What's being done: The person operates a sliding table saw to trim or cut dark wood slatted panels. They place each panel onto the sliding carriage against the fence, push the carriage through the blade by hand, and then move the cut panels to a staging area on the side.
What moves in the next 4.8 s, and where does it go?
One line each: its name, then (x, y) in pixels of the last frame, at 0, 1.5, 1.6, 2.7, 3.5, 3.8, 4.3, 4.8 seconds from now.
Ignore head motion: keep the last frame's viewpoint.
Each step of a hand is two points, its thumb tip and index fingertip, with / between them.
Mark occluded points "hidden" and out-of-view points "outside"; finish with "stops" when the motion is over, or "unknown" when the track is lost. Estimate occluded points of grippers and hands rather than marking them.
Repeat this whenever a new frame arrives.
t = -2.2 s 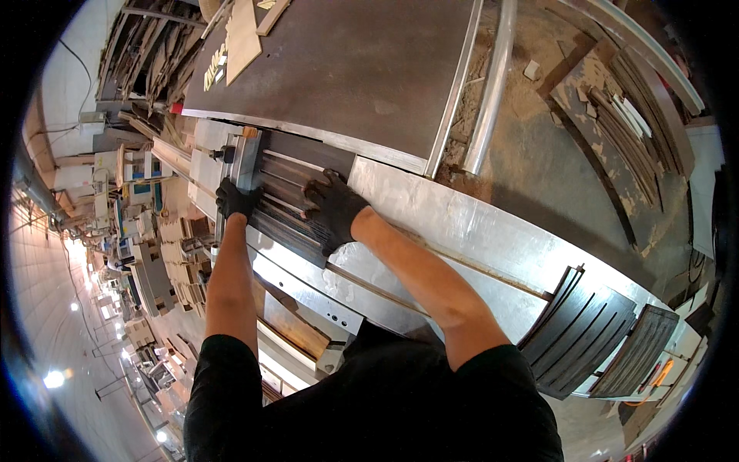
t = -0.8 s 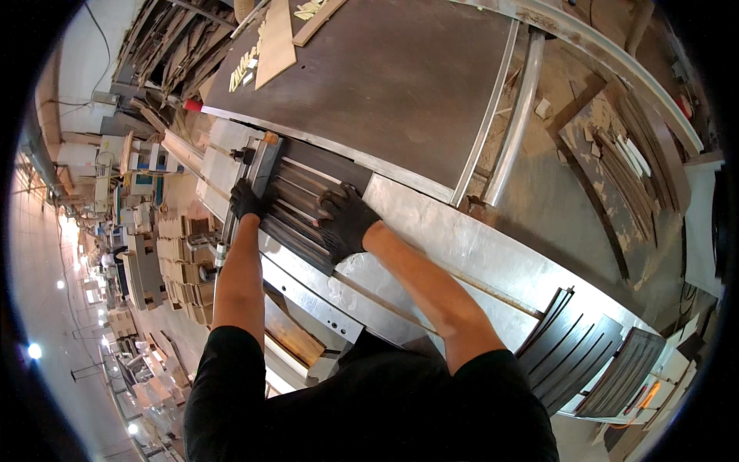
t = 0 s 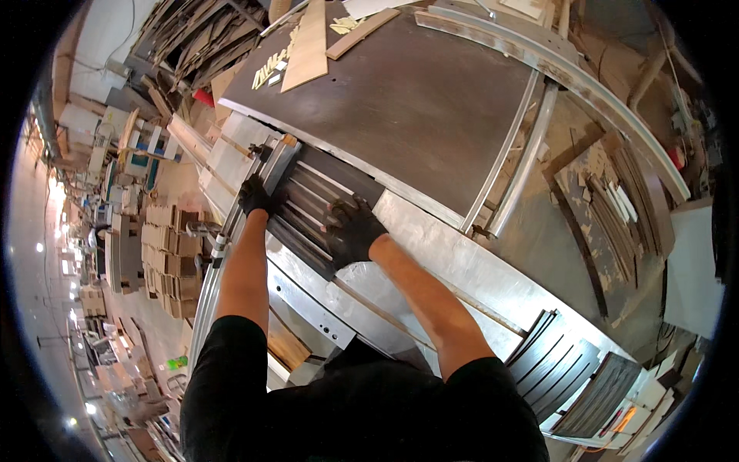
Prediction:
dark slatted wood panel: (320, 208) (324, 203) (325, 202) (318, 198) (313, 196) (312, 195) (320, 194) (313, 197)
aluminum sliding saw carriage with fence: (421, 289) (405, 289) (406, 290) (400, 284) (388, 277) stops
right hand: (336, 264)/(328, 226) (342, 256)/(330, 222) (343, 257)/(330, 222) (336, 250)/(322, 217) (326, 248)/(315, 214) (327, 248)/(315, 214) unknown

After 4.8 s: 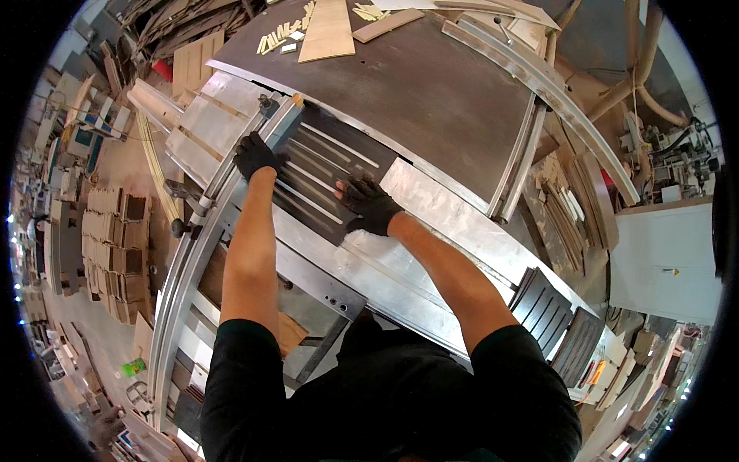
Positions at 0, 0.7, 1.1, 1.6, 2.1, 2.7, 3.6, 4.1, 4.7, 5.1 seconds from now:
dark slatted wood panel: (328, 172) (328, 175) (323, 177) (326, 180) (345, 230) (346, 238) (319, 217) stops
left hand: (284, 158)/(254, 136) (285, 160)/(252, 135) (279, 162)/(247, 136) (286, 166)/(254, 137) (318, 250)/(288, 238) (332, 275)/(302, 266) (328, 276)/(296, 265) (346, 281)/(296, 268) (346, 288)/(319, 273) (339, 286)/(294, 277)
right hand: (347, 229)/(336, 192) (348, 230)/(337, 193) (343, 228)/(335, 192) (350, 226)/(346, 201) (396, 244)/(389, 231) (408, 269)/(394, 246) (383, 217)/(374, 205) (385, 217)/(392, 190) (384, 226)/(384, 199) (384, 227)/(383, 201)

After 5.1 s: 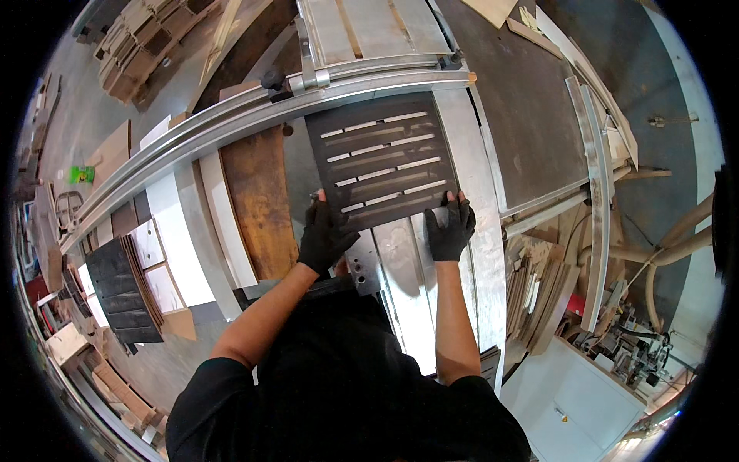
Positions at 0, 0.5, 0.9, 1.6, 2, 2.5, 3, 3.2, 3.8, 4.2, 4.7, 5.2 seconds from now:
dark slatted wood panel: (385, 162) (384, 161) (376, 170) (382, 174) (404, 187) (416, 201) (413, 195) (413, 193) (410, 197) (409, 199) (366, 201) (357, 226)
left hand: (348, 232)/(320, 191) (349, 231)/(321, 191) (341, 226)/(327, 201) (326, 235)/(318, 213) (330, 231)/(328, 206) (347, 236)/(348, 210) (339, 227)/(339, 200) (337, 225)/(337, 198) (339, 227)/(337, 203) (336, 224)/(338, 205) (297, 142)/(295, 126) (299, 152)/(297, 128)
right hand: (429, 214)/(452, 193) (430, 213)/(453, 193) (434, 210)/(451, 196) (448, 228)/(460, 214) (453, 247)/(463, 233) (453, 262)/(461, 250) (451, 265)/(461, 254) (452, 264)/(460, 254) (451, 264)/(461, 257) (447, 266)/(456, 261) (406, 264)/(402, 256) (416, 281)/(430, 253)

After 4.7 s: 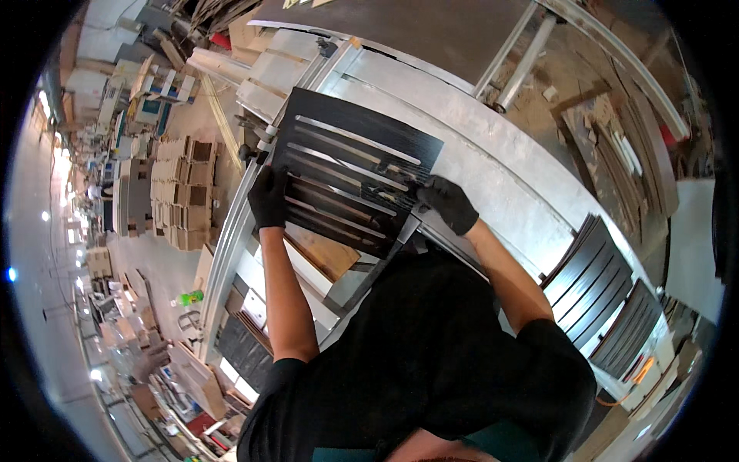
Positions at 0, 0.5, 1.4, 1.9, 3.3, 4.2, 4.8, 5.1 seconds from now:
dark slatted wood panel: (350, 173) (356, 193) (367, 204) (386, 187) (508, 218) (528, 234) (522, 228) (535, 233)
left hand: (281, 173)/(279, 166) (287, 177)/(280, 167) (299, 179)/(299, 174) (303, 171)/(307, 163) (480, 257)/(478, 254) (501, 270)/(496, 266) (487, 268)/(480, 268) (477, 281)/(473, 277)
right hand: (421, 195)/(417, 192) (434, 201)/(431, 172) (438, 218)/(434, 180) (455, 215)/(464, 180) (592, 347)/(598, 340) (613, 350)/(624, 354) (619, 363)/(624, 364) (630, 378)/(636, 369)

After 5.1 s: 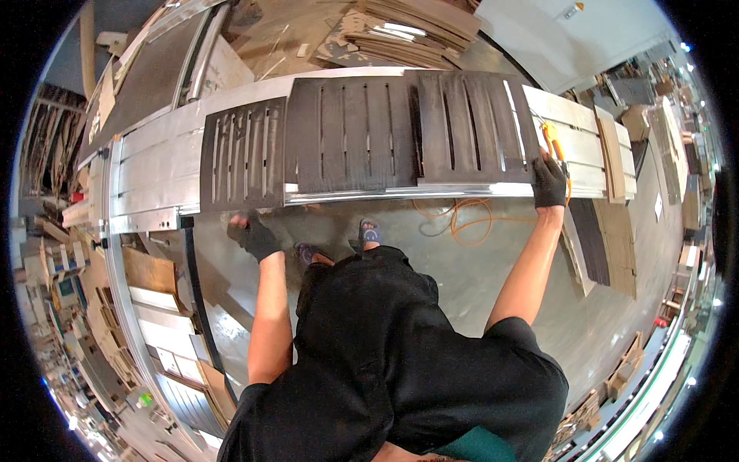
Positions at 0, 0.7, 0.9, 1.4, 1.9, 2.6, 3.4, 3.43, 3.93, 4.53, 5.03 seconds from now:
dark slatted wood panel: (475, 127) (183, 164) (162, 195) (158, 175) (154, 157) (152, 161) stops
aluminum sliding saw carriage with fence: (252, 150) (252, 150) (252, 150) (252, 150) (250, 163) (238, 171) (232, 178) stops
left hand: (247, 213)/(242, 213) (183, 221)/(183, 208) (158, 241)/(155, 231) (131, 213)/(124, 210) (136, 175)/(123, 173) (136, 169)/(115, 175) (135, 183)/(114, 177) stops
right hand: (537, 161)/(537, 149) (232, 209)/(233, 195) (220, 169)/(222, 157) (185, 169)/(187, 160) (168, 171)/(162, 154) (159, 176)/(156, 157) (153, 180)/(151, 161) stops

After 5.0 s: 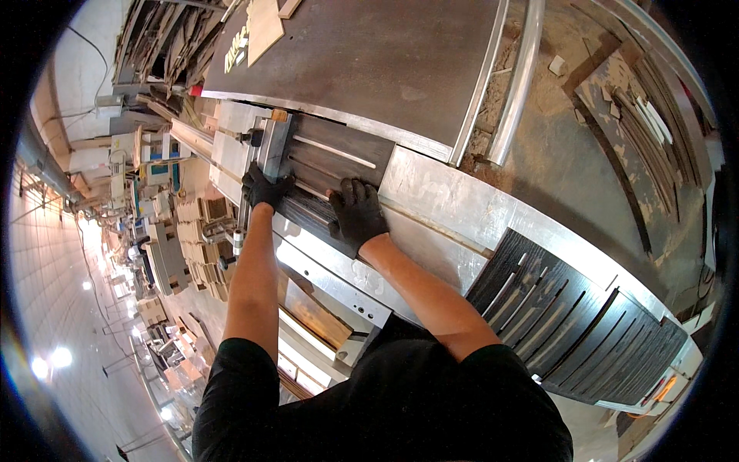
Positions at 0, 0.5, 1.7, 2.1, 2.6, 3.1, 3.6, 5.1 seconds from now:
aluminum sliding saw carriage with fence: (447, 252) (448, 252) (455, 243) (458, 241) (463, 237) (465, 235) (464, 235) (455, 242)

